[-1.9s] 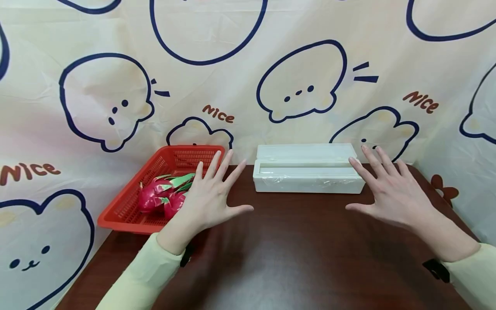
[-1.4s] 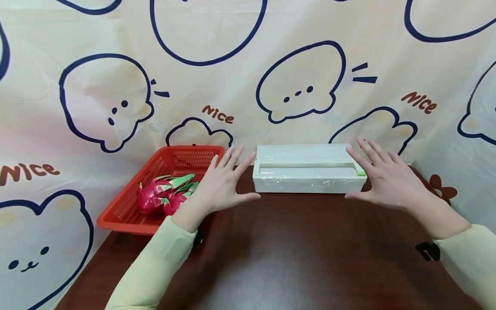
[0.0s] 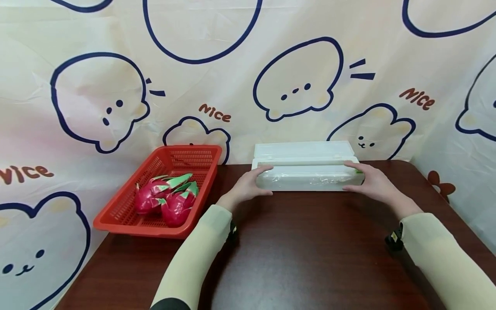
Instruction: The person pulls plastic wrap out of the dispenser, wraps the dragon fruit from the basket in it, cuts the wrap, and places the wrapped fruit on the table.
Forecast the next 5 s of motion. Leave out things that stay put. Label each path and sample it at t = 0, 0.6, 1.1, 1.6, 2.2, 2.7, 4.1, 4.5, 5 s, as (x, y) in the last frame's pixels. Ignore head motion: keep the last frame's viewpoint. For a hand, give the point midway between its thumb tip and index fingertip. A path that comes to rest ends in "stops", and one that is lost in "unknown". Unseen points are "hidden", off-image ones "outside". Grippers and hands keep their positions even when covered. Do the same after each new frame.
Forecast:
clear plastic wrap sheet: (307, 179) (307, 178) (307, 173) (307, 167) (306, 163) (306, 158) (308, 145) (309, 141) (311, 136)
left hand: (268, 180) (265, 178) (265, 174) (263, 167) (262, 157) (261, 149) (258, 125) (257, 116) (256, 101)
right hand: (338, 176) (342, 178) (341, 172) (343, 163) (342, 153) (342, 145) (351, 119) (355, 109) (360, 94)

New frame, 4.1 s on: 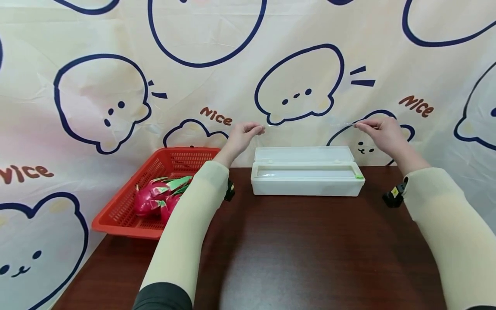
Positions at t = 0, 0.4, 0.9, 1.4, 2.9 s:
clear plastic wrap sheet: (308, 150) (310, 146) (311, 140) (311, 132) (316, 117)
left hand: (259, 128) (258, 119) (258, 105) (257, 94) (255, 64)
right hand: (351, 125) (355, 115) (360, 100) (366, 87) (383, 56)

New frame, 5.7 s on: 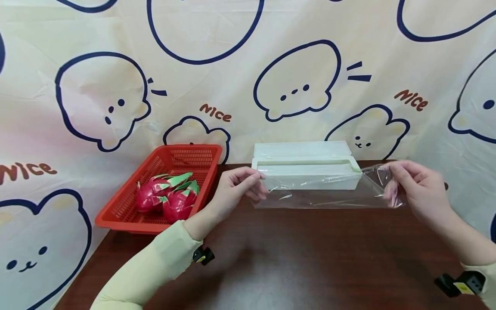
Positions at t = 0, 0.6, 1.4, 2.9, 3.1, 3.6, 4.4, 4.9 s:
clear plastic wrap sheet: (320, 189) (319, 210) (315, 226) (315, 233) (314, 233) stops
left hand: (257, 178) (267, 208) (269, 251) (265, 261) (267, 240) (266, 226) (263, 232) (254, 222)
right hand: (380, 169) (372, 209) (368, 243) (373, 259) (362, 245) (343, 228) (346, 236) (346, 237)

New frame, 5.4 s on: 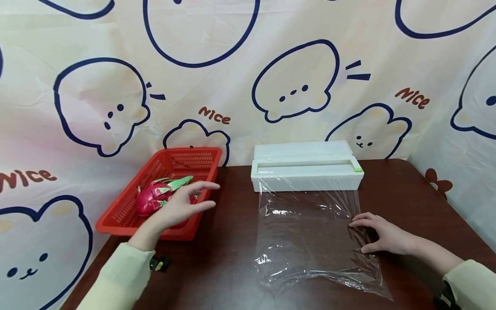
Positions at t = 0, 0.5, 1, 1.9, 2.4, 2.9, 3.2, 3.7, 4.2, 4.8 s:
dragon fruit with long green tip: (157, 195) (157, 195) (157, 195) (160, 193) (163, 190) (162, 190) (159, 191) (155, 185) (160, 167) (209, 164)
left hand: (212, 195) (172, 173) (157, 178) (154, 190) (158, 191) (157, 189) (153, 187) (146, 180) (149, 163) (197, 160)

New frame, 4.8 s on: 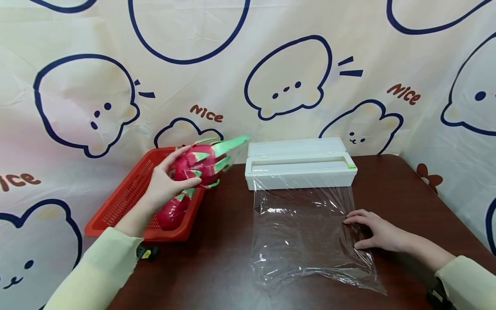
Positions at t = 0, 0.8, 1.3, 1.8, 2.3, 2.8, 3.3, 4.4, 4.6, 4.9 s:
dragon fruit with long green tip: (201, 164) (279, 191) (297, 204) (302, 212) (306, 218) stops
left hand: (189, 159) (266, 189) (286, 201) (290, 210) (296, 219) (297, 218) (281, 213) (260, 282) (259, 280) (257, 273)
right hand: (343, 235) (343, 235) (343, 235) (344, 235) (346, 236) (350, 234) (362, 236) (364, 286) (364, 282) (366, 273)

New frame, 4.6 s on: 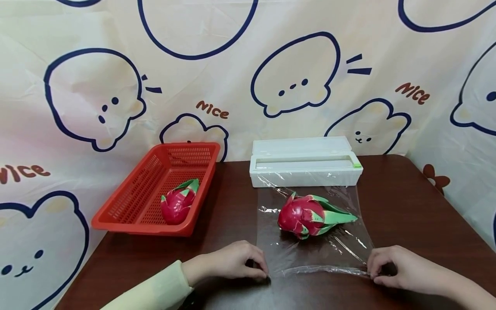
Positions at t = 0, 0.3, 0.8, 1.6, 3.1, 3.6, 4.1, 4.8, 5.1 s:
clear plastic wrap sheet: (313, 229) (313, 227) (313, 218) (309, 208) stops
left hand: (262, 277) (260, 270) (260, 235) (279, 196) (288, 194) (286, 203) (293, 214) (286, 201) (283, 193)
right hand: (368, 282) (370, 273) (368, 238) (333, 193) (307, 191) (321, 203) (316, 220) (321, 212) (323, 208)

